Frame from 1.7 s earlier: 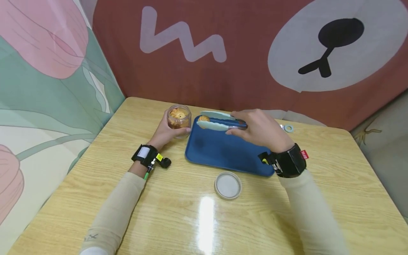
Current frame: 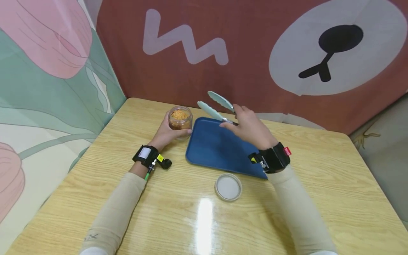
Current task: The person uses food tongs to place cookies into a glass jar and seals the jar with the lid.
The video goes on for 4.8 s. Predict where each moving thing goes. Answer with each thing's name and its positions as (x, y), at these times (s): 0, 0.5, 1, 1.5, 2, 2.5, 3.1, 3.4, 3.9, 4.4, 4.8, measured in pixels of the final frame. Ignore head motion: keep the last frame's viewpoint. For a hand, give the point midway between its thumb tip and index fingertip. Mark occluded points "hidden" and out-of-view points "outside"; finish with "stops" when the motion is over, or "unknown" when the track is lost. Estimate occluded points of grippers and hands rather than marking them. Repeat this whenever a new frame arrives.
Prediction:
mint-tipped metal food tongs: (235, 120) (274, 136) (299, 149) (294, 160) stops
round white jar lid: (228, 187) (228, 187) (228, 187) (228, 187) (228, 187) (228, 187) (228, 187) (228, 187) (227, 186) (226, 176) (236, 157)
right hand: (227, 117) (269, 131) (298, 138) (295, 148) (292, 150) (293, 150) (288, 146) (248, 170) (223, 185) (221, 178) (239, 166)

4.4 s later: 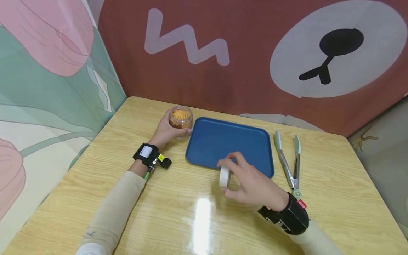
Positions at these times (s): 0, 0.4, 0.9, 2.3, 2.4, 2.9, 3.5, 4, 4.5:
clear glass cookie jar: (180, 119) (184, 116) (216, 133) (236, 173) (236, 174) (236, 162) (233, 179) (232, 172) (228, 162)
round white jar lid: (225, 176) (236, 157) (252, 135) (242, 168) (242, 168) (241, 157) (238, 175) (237, 169) (232, 159)
golden swirl cookie: (180, 115) (184, 111) (216, 127) hidden hidden hidden hidden hidden hidden
left hand: (186, 119) (190, 116) (223, 134) (242, 176) (242, 177) (245, 170) (240, 185) (240, 180) (234, 168)
right hand: (221, 178) (239, 166) (250, 134) (241, 169) (241, 170) (241, 163) (227, 180) (227, 169) (223, 156)

